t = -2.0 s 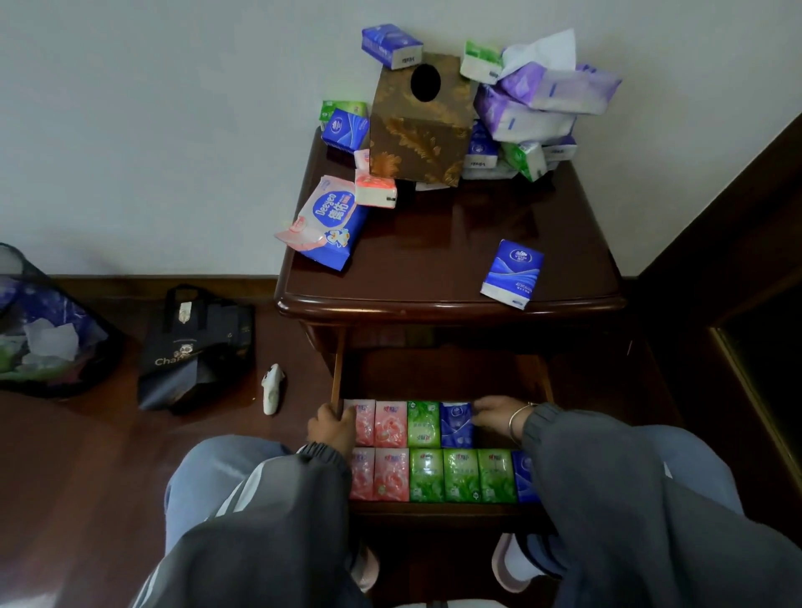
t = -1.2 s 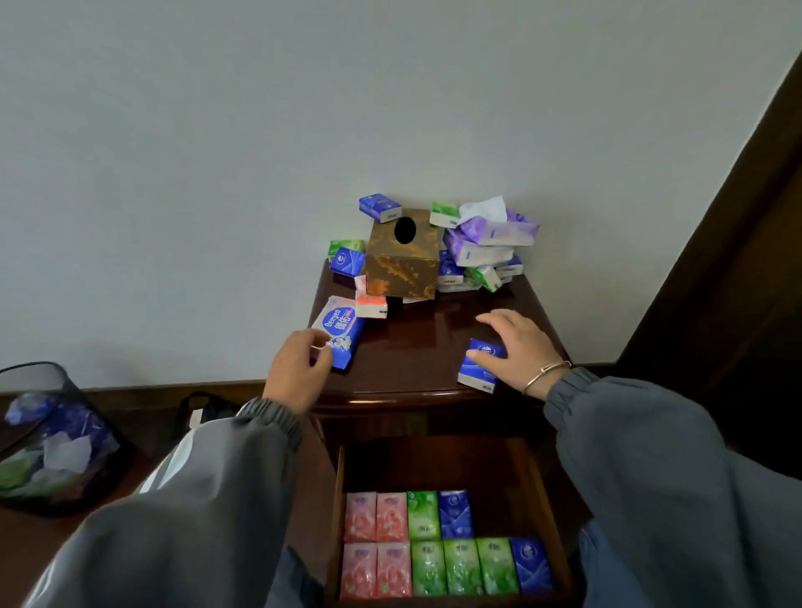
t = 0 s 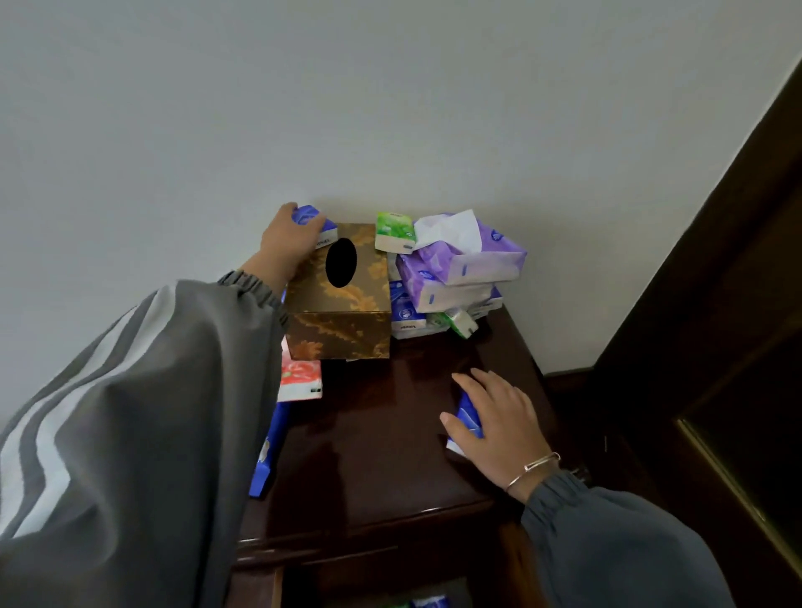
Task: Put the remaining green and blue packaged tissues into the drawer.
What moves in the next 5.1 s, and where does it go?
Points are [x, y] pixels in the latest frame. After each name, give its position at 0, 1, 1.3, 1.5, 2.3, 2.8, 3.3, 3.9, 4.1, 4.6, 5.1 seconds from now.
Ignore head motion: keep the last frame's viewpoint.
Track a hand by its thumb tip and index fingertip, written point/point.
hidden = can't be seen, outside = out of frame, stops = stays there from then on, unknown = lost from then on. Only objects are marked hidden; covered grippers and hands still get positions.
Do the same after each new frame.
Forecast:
blue pocket tissue pack: [466, 421] [415, 470] [370, 463] [337, 446] [325, 447] [320, 447] [326, 447] [318, 462] [339, 535] outside outside
blue pocket tissue pack: [316, 226] [377, 485] hidden hidden hidden hidden hidden hidden hidden hidden hidden
green pocket tissue pack: [456, 322] [456, 322] [456, 322] [456, 322] [454, 329] [399, 190] [381, 223] [412, 338] outside outside outside
green pocket tissue pack: [395, 233] [395, 233] [395, 233] [395, 233] [395, 233] [395, 233] [398, 245] [363, 315] [431, 591] outside [392, 601]
left hand: [320, 217]/[293, 206] [384, 439]/[388, 444] [393, 444]/[399, 438] [352, 434]/[351, 426] [333, 438]/[341, 422] [324, 434]/[334, 422] [328, 435]/[339, 423] [332, 445]/[331, 441] [363, 533]/[367, 519] outside outside/[360, 602]
right hand: [443, 414]/[455, 371] [402, 495]/[419, 436] [392, 502]/[380, 441] [412, 428]/[401, 403] [462, 341]/[478, 344] [380, 174]/[394, 180] [373, 216]/[382, 223] [380, 313]/[377, 293] outside/[438, 590] outside outside

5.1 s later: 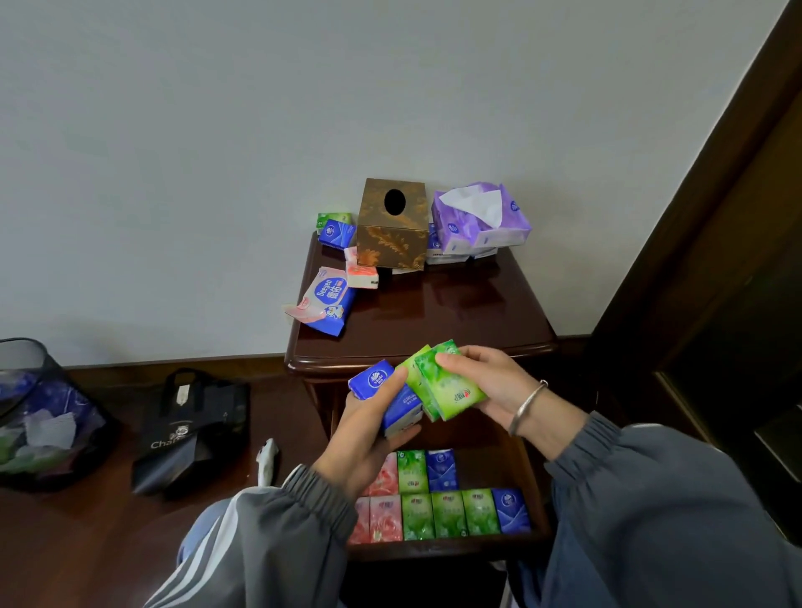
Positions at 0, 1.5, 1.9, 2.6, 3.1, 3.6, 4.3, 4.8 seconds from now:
blue pocket tissue pack: [385, 395] [383, 406] [391, 416] [412, 419] [381, 459] [393, 461] [397, 464] [426, 439]
green pocket tissue pack: [450, 379] [428, 430] [435, 450] [448, 434] [470, 457] hidden hidden hidden
green pocket tissue pack: [422, 377] [450, 399] [445, 422] [462, 410] [479, 445] [475, 467] [472, 473] hidden
left hand: [410, 371]/[405, 373] [413, 414]/[404, 395] [421, 420]/[410, 405] [440, 410]/[414, 408] [392, 438]/[383, 447] [404, 442]/[398, 451] [411, 446]/[405, 449] [426, 414]/[432, 423]
right hand: [433, 359]/[433, 362] [455, 395]/[439, 382] [444, 407]/[431, 387] [452, 378]/[449, 417] [469, 419]/[493, 439] [469, 447]/[483, 435] [464, 453]/[465, 446] [430, 450]/[429, 440]

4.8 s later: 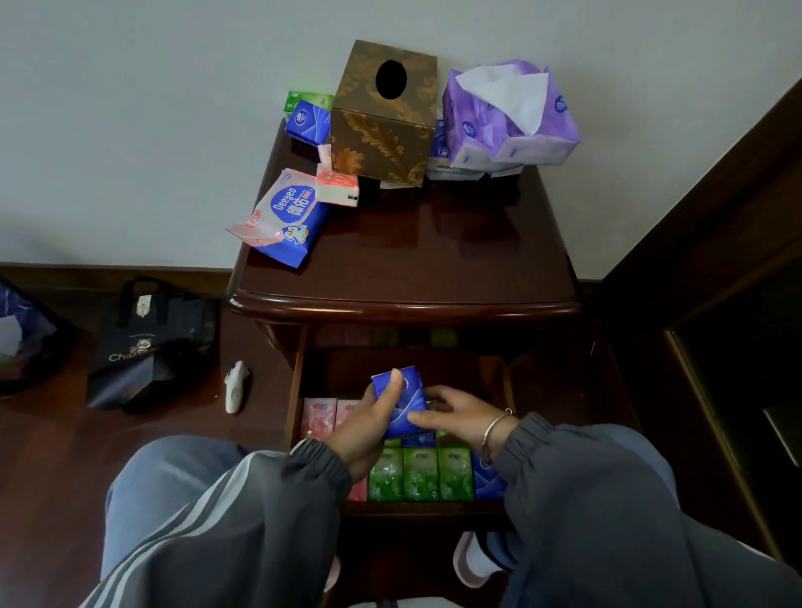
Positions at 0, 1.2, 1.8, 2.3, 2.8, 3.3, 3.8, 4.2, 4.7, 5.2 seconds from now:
blue pocket tissue pack: [401, 401] [467, 412] [486, 402] [487, 413] [488, 415] [484, 418] stops
left hand: [403, 375]/[412, 380] [469, 413]/[471, 413] [491, 409]/[481, 405] [489, 409]/[465, 394] [489, 413]/[473, 386] [486, 416]/[468, 390] [489, 423]/[481, 401] [485, 415]/[482, 391] [481, 407]/[474, 384] [472, 410]/[468, 380]
right hand: [404, 415]/[406, 400] [466, 426]/[464, 414] [507, 435]/[506, 435] stops

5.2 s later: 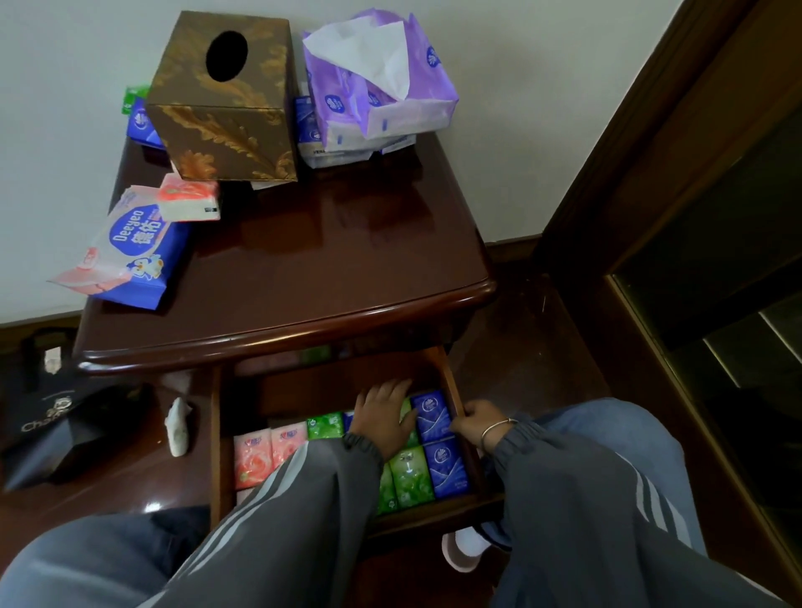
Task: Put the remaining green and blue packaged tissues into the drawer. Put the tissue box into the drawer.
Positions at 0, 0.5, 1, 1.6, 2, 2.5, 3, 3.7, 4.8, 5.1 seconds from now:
brown and gold tissue box: [224, 98] [224, 98] [224, 98] [216, 78] [233, 86] [187, 61] [130, 188] [370, 477] [324, 420] [310, 408]
left hand: [416, 408]/[408, 375] [289, 386]/[310, 370] [109, 219]/[124, 205] [115, 137]/[108, 129] [163, 151]/[153, 141] [106, 110]/[113, 121] outside/[47, 145] [229, 515]/[278, 488] [265, 410]/[253, 403] [260, 413]/[245, 396]
right hand: [450, 423]/[452, 422] [428, 405]/[436, 390] [384, 145]/[380, 113] [171, 138]/[184, 79] [207, 141]/[206, 80] [205, 156]/[157, 54] [280, 277]/[142, 200] [456, 469]/[437, 452] [373, 383]/[370, 401] [356, 374]/[355, 379]

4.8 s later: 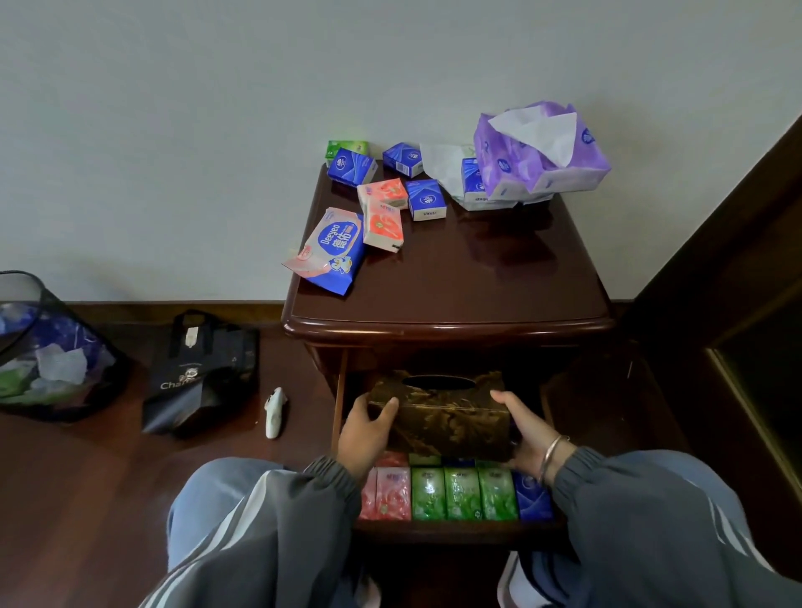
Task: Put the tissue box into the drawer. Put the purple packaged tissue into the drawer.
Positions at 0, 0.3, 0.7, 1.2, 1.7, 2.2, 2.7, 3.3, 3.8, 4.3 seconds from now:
brown and gold tissue box: [440, 415] [425, 404] [430, 398] [435, 403] [423, 403] [424, 396] [409, 393] stops
left hand: [393, 396]/[376, 391] [384, 399]/[369, 384] [381, 410]/[365, 378] [388, 413]/[371, 378] [370, 432]/[358, 382] [363, 437]/[359, 389] [353, 426]/[353, 395] [351, 446]/[339, 418] [329, 400]/[341, 382] [325, 272]/[313, 253]
right hand: [486, 393]/[477, 410] [468, 384]/[461, 390] [469, 397]/[471, 399] [476, 413]/[479, 405] [467, 419]/[470, 403] [474, 415]/[476, 385] [467, 432]/[458, 403] [477, 432]/[475, 399] [546, 383]/[530, 376] [528, 261]/[516, 247]

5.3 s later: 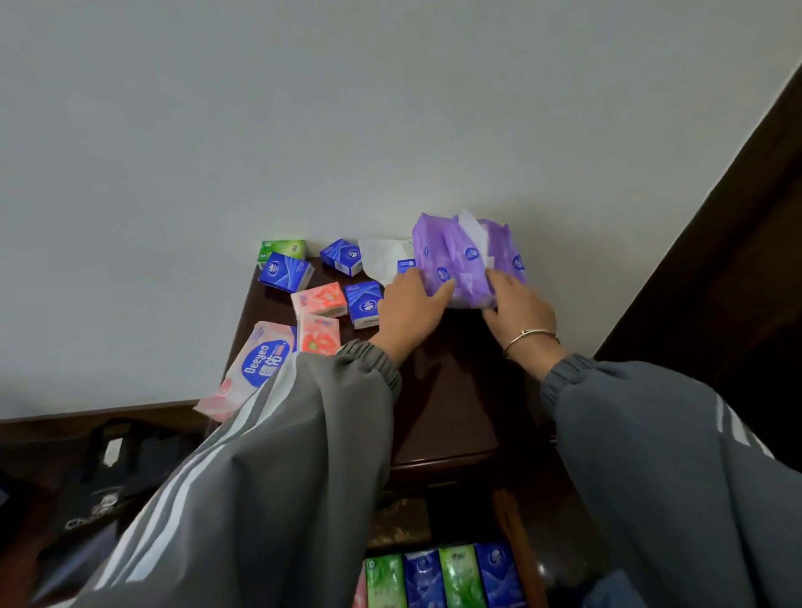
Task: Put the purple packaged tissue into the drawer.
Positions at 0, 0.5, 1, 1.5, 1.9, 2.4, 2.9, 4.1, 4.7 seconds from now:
purple soft tissue pack: [486, 255] [495, 237] [382, 398] [337, 451] [332, 512] [205, 483] [158, 493] [255, 578] outside
purple soft tissue pack: [440, 261] [438, 283] [357, 476] [350, 545] outside hidden hidden hidden hidden
wooden drawer: hidden hidden hidden hidden hidden [407, 486] [413, 484] outside outside
left hand: [453, 278]/[426, 281] [426, 304]/[422, 300] [380, 428]/[389, 396] [315, 496]/[337, 465] [334, 540]/[352, 500] [202, 500]/[223, 462] [161, 507]/[173, 468] [256, 603]/[266, 548] outside/[324, 589]
right hand: [486, 300]/[488, 272] [502, 298]/[498, 270] [391, 514]/[376, 413] [406, 492]/[405, 448] [366, 532]/[377, 493] [421, 525]/[415, 517] [439, 514]/[432, 505] outside [409, 577]/[412, 571]

